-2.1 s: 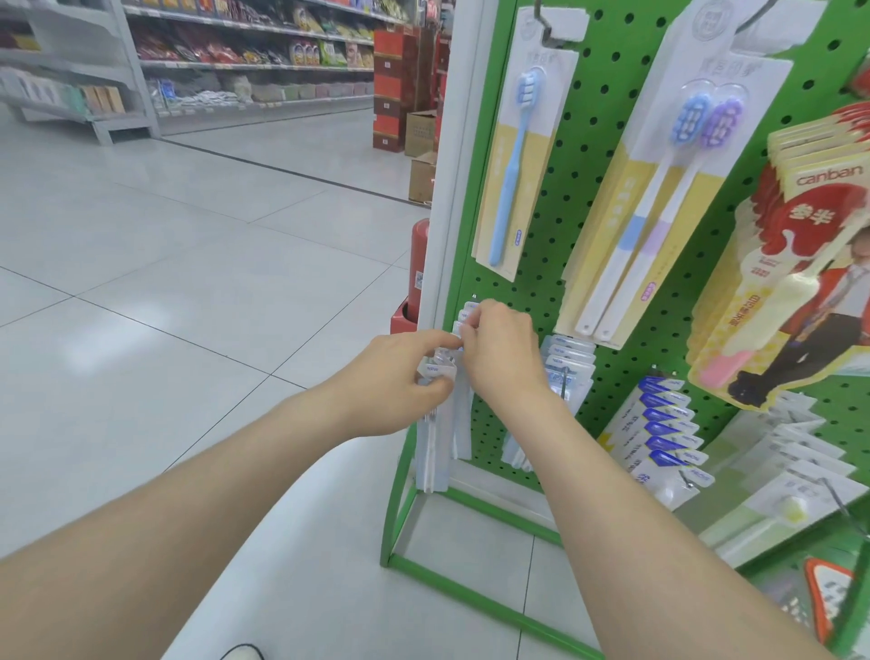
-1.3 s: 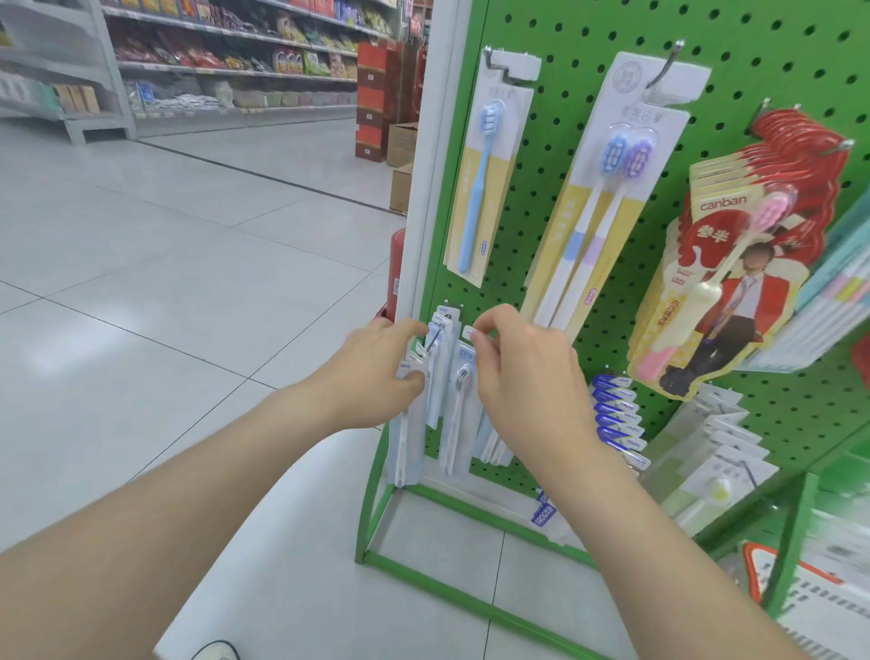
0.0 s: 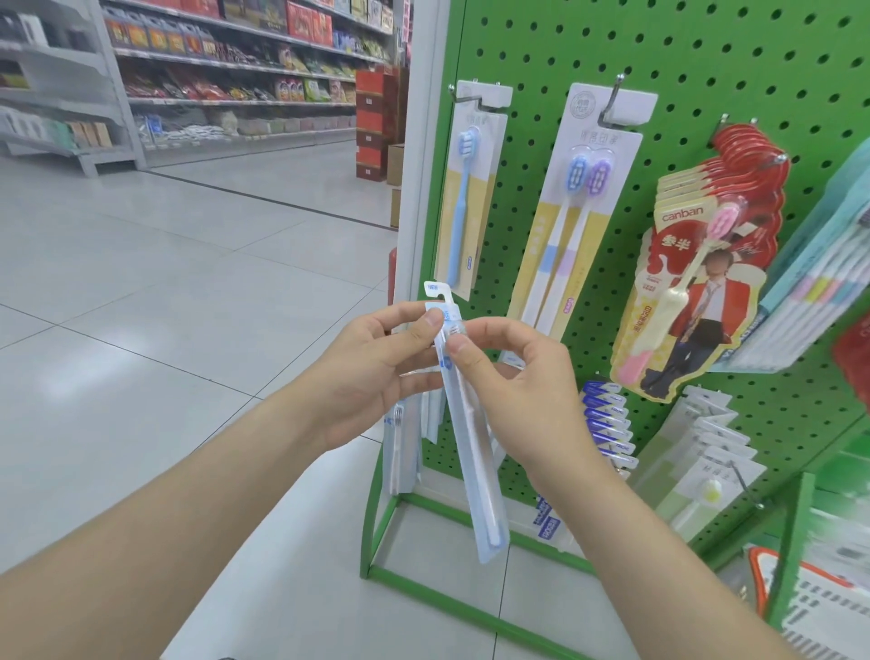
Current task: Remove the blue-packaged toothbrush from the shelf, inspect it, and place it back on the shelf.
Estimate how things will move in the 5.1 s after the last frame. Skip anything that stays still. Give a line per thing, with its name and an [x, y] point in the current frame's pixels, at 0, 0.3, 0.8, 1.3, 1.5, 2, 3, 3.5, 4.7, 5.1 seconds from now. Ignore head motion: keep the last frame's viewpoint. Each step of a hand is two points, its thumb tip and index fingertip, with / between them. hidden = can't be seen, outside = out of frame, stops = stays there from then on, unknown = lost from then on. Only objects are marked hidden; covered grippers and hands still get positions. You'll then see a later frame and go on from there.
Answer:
blue-packaged toothbrush: [470, 425] [467, 423] [427, 332] [406, 314] [404, 315] [400, 312] [440, 352] [424, 392] [453, 421] [440, 415]
left hand: [439, 322]/[451, 326] [434, 312]/[455, 331] [380, 276]/[413, 303] [359, 285]/[398, 307] [364, 280]/[400, 306] [402, 306]/[414, 310] [424, 329]/[442, 353] [420, 364]/[435, 340] [388, 363]/[415, 364] [411, 391]/[418, 348]
right hand: [455, 336]/[459, 332] [450, 332]/[452, 331] [465, 348]/[459, 351] [472, 353]/[468, 324] [468, 346]/[469, 324] [466, 364]/[453, 362] [480, 340]/[471, 339] [480, 336]/[483, 346] [484, 344]/[470, 325] [451, 369]/[441, 348]

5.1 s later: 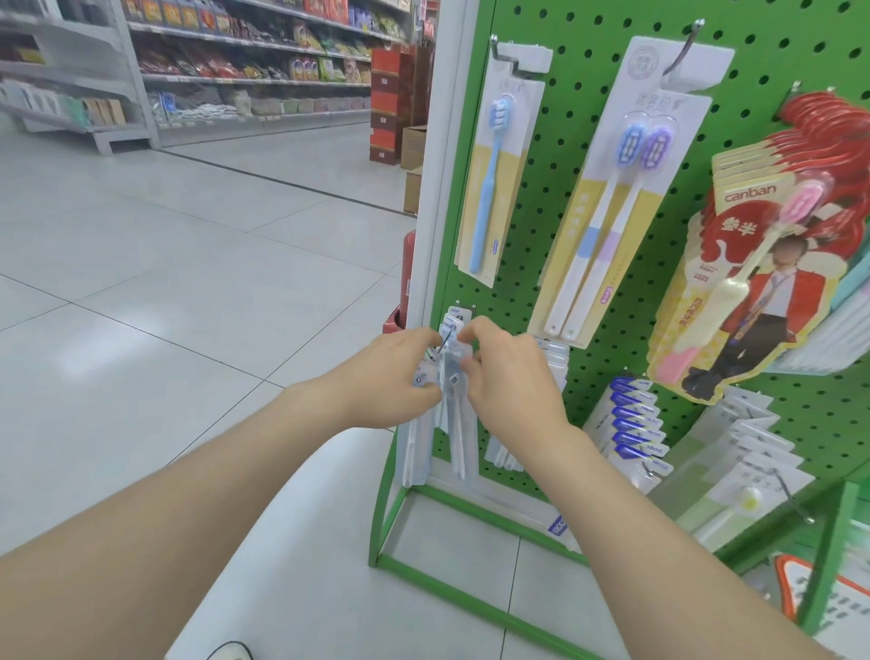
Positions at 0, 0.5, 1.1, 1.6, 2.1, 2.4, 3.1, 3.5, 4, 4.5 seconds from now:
blue-packaged toothbrush: [459, 408] [438, 400] hidden hidden hidden hidden hidden hidden hidden hidden
blue-packaged toothbrush: [450, 390] [441, 390] [433, 390] [468, 399] [527, 416] [546, 407] [531, 385] [483, 317] [482, 300] [469, 306]
left hand: [429, 382]/[437, 336] [424, 373]/[436, 334] [426, 375]/[441, 333] [436, 379]/[437, 333] [500, 330]/[511, 350] [465, 294]/[489, 316] [468, 276]/[488, 313] [390, 261]/[423, 296] [387, 265]/[422, 295] [409, 280]/[432, 288]
right hand: [472, 360]/[462, 337] [469, 352]/[446, 334] [476, 342]/[470, 338] [501, 351]/[502, 364] [548, 320]/[549, 302] [527, 344]/[517, 333] [504, 342]/[501, 357] [541, 337]/[522, 339] [539, 311]/[541, 308] [550, 313]/[528, 338]

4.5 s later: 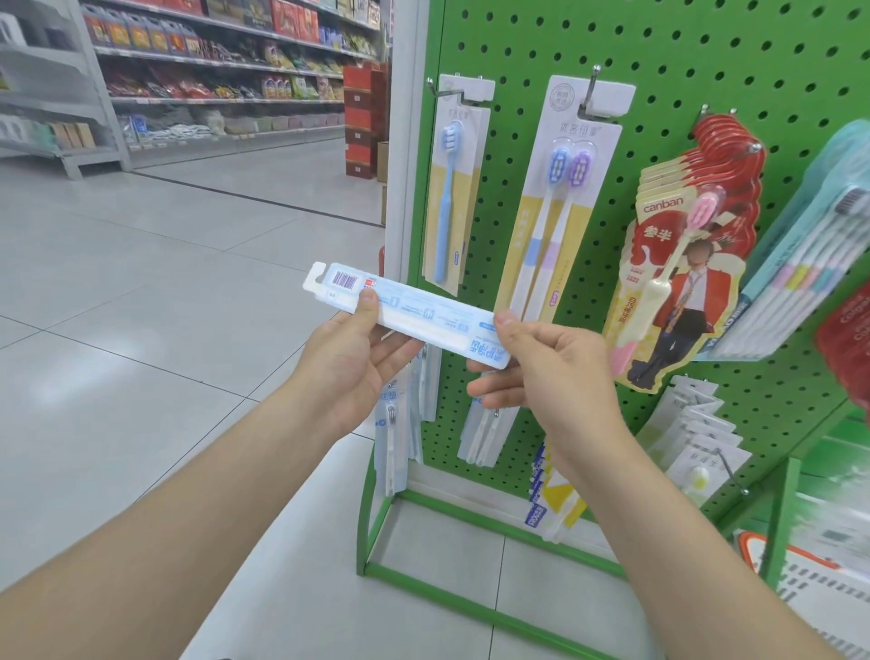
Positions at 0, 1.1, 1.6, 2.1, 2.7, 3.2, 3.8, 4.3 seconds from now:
blue-packaged toothbrush: [411, 314] [433, 367] [441, 409] [464, 430] [445, 419] hidden hidden hidden
blue-packaged toothbrush: [430, 378] [430, 378] [430, 378] [430, 378] [430, 378] [430, 378] [358, 343] [361, 387]
left hand: [373, 293]/[396, 299] [435, 312]/[458, 339] [462, 353]/[476, 370] [437, 367]/[450, 366] [403, 393]/[404, 342] [398, 393]/[404, 337] [392, 390]/[402, 344] [386, 397]/[411, 344]
right hand: [500, 317]/[483, 340] [469, 340]/[463, 353] [479, 310]/[490, 297] [477, 338]/[487, 341] [448, 360]/[430, 333] [441, 338]/[435, 311] [447, 332]/[437, 346] [454, 356]/[456, 370]

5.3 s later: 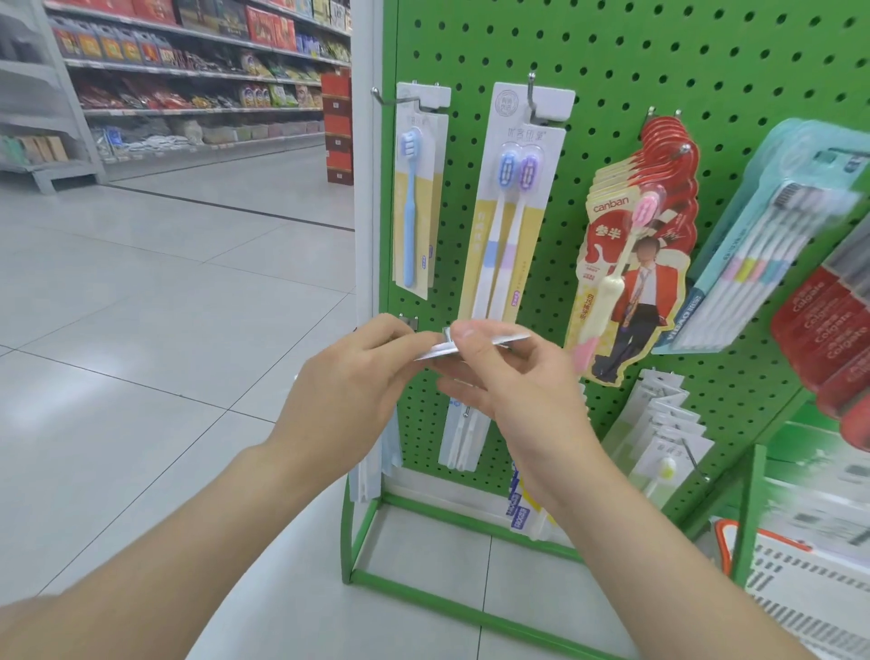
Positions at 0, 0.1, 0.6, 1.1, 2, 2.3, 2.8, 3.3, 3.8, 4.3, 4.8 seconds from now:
blue-packaged toothbrush: [442, 348] [439, 353] [442, 328] [436, 335] [390, 404] [362, 419] [342, 428] [380, 384] [368, 418] [389, 400] [367, 373]
left hand: [418, 355]/[437, 334] [428, 360]/[438, 337] [402, 347]/[366, 296] [421, 373]/[399, 408] [422, 339]/[433, 374] [418, 326]/[418, 383] [417, 330]/[385, 393] [436, 393]/[439, 391] [411, 387]/[388, 359] [368, 380]/[355, 385] [374, 386]/[375, 377]
right hand: [464, 325]/[461, 329] [486, 314]/[477, 322] [513, 302]/[513, 307] [473, 329]/[473, 333] [470, 344]/[452, 335] [459, 346]/[431, 355] [479, 322]/[429, 351] [461, 318]/[432, 350] [438, 341]/[437, 367] [435, 369]/[422, 364] [430, 356]/[411, 353]

